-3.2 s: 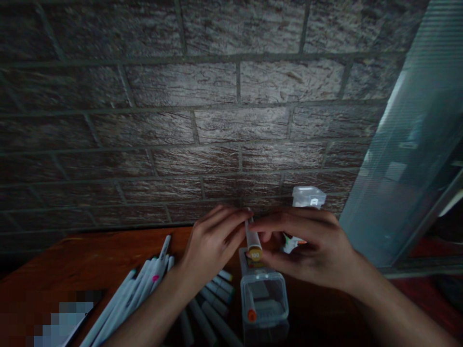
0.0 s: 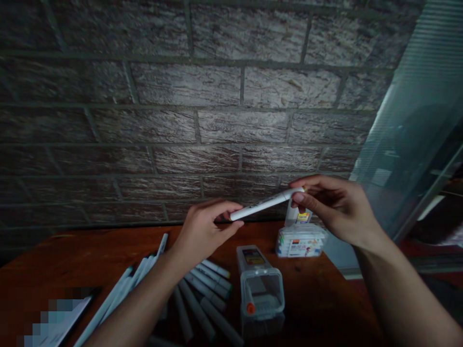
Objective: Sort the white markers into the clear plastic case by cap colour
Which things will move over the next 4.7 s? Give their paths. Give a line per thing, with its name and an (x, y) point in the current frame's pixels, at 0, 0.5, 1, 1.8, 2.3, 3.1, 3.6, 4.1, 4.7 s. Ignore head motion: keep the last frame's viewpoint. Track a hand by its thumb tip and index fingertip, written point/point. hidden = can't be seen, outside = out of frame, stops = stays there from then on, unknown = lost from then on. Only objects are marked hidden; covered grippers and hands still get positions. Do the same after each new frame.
white marker with yellow-ochre ends: (266, 204) (286, 244) (342, 323) (260, 310) (256, 299) (256, 301) (256, 301) (256, 295) (256, 295)
left hand: (238, 220)/(243, 212) (249, 236)/(258, 230) (261, 256)/(264, 249) (264, 277)/(264, 279) (264, 278)/(263, 282) (264, 277)/(267, 275) (263, 276)/(266, 272) (264, 276)/(268, 273) (253, 242)/(253, 245)
right hand: (292, 199)/(290, 189) (354, 283)/(335, 272) outside/(405, 342) (263, 329)/(259, 323) (262, 321)/(255, 310) (258, 324)/(248, 299) (260, 326)/(248, 288) (291, 344)/(271, 326) (286, 269)/(299, 289)

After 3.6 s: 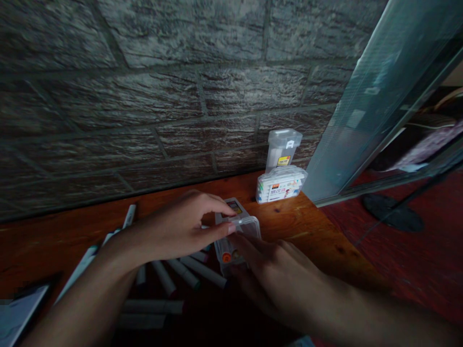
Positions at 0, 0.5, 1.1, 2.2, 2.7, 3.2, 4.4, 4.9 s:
white marker with dark blue ends: (204, 271) (204, 271) (204, 271) (204, 271) (202, 275) (185, 295) (157, 282) (142, 286)
left hand: (238, 227)/(243, 222) (239, 227)/(245, 222) (227, 194)/(229, 198) (189, 259)/(195, 257) (187, 270)/(194, 259) (169, 285)/(182, 278) (139, 251)/(148, 228) (178, 237)/(177, 237)
right hand: (239, 270)/(225, 239) (267, 282)/(248, 271) (265, 214)/(278, 228) (286, 209)/(298, 233) outside (261, 301)/(263, 315) (230, 289)/(223, 287) (243, 339)/(236, 312)

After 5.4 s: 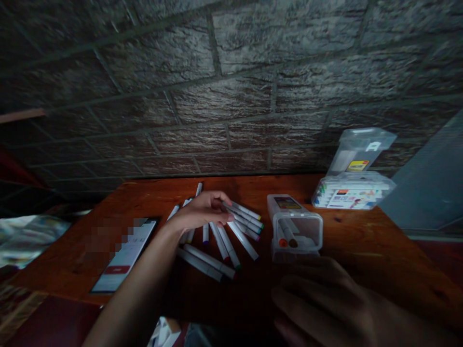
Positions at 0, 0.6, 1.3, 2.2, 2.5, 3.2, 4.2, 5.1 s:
white marker with red ends: (209, 260) (210, 260) (279, 207) (285, 190) (283, 190) (282, 195) (287, 202) (287, 200)
left hand: (235, 218)/(231, 207) (227, 192)/(225, 195) (224, 191)/(240, 195) (255, 195)/(260, 187) (256, 195)/(260, 189) (259, 199)/(261, 193) (261, 198)/(262, 203) (268, 211)/(269, 200)

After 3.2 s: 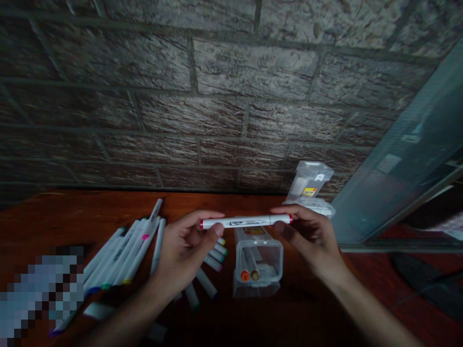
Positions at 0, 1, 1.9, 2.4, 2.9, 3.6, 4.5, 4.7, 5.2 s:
white marker with red ends: (246, 222) (249, 230) (249, 228) (248, 228) (249, 231) (251, 233) (249, 230) stops
left hand: (222, 225)/(225, 218) (224, 224)/(226, 229) (231, 238)/(232, 226) (229, 234)/(230, 225) (226, 229)/(228, 231) (228, 236)/(227, 237) (232, 239)/(231, 225) (231, 237)/(231, 224) (232, 237)/(234, 221)
right hand: (274, 223)/(269, 214) (268, 230)/(269, 223) (270, 226)/(272, 219) (270, 228)/(272, 223) (270, 230)/(272, 225) (269, 232)/(269, 225) (267, 234)/(271, 229) (272, 233)/(271, 227) (271, 230)/(272, 224)

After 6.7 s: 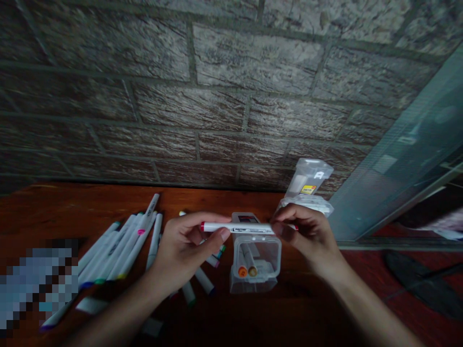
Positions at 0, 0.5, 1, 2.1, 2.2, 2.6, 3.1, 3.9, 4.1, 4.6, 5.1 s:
left hand: (227, 233)/(229, 223) (228, 230)/(229, 219) (226, 224)/(229, 221) (228, 233)/(232, 221) (228, 231)/(231, 220) (222, 224)/(227, 217) (225, 225)/(231, 220) (222, 220)/(227, 216) (227, 226)/(228, 217) (218, 216)/(226, 211) (230, 230)/(228, 217)
right hand: (271, 226)/(274, 229) (269, 230)/(275, 228) (267, 237)/(272, 225) (272, 223)/(274, 227) (270, 227)/(271, 225) (267, 231)/(267, 220) (269, 224)/(269, 220) (270, 222)/(270, 218) (267, 225)/(269, 219) (272, 217)/(268, 214) (266, 227)/(269, 216)

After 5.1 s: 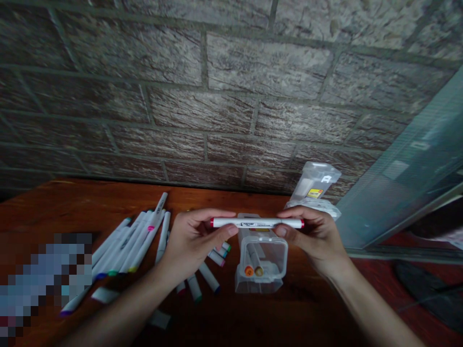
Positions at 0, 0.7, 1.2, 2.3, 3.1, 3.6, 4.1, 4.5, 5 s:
white marker with red ends: (257, 223) (256, 221) (254, 217) (253, 213) (255, 220) (254, 223) (256, 224) (255, 222) (254, 217)
left hand: (238, 230)/(236, 217) (234, 222)/(236, 216) (225, 214)/(232, 208) (216, 208)/(227, 201) (234, 225)/(233, 211) (235, 226)/(233, 216) (236, 227)/(234, 218) (233, 225)/(234, 216) (222, 216)/(229, 208)
right hand: (273, 228)/(277, 218) (275, 222)/(275, 216) (283, 213)/(280, 213) (296, 208)/(281, 205) (278, 224)/(282, 215) (274, 229)/(280, 223) (274, 227)/(281, 223) (277, 223)/(280, 220) (288, 216)/(282, 211)

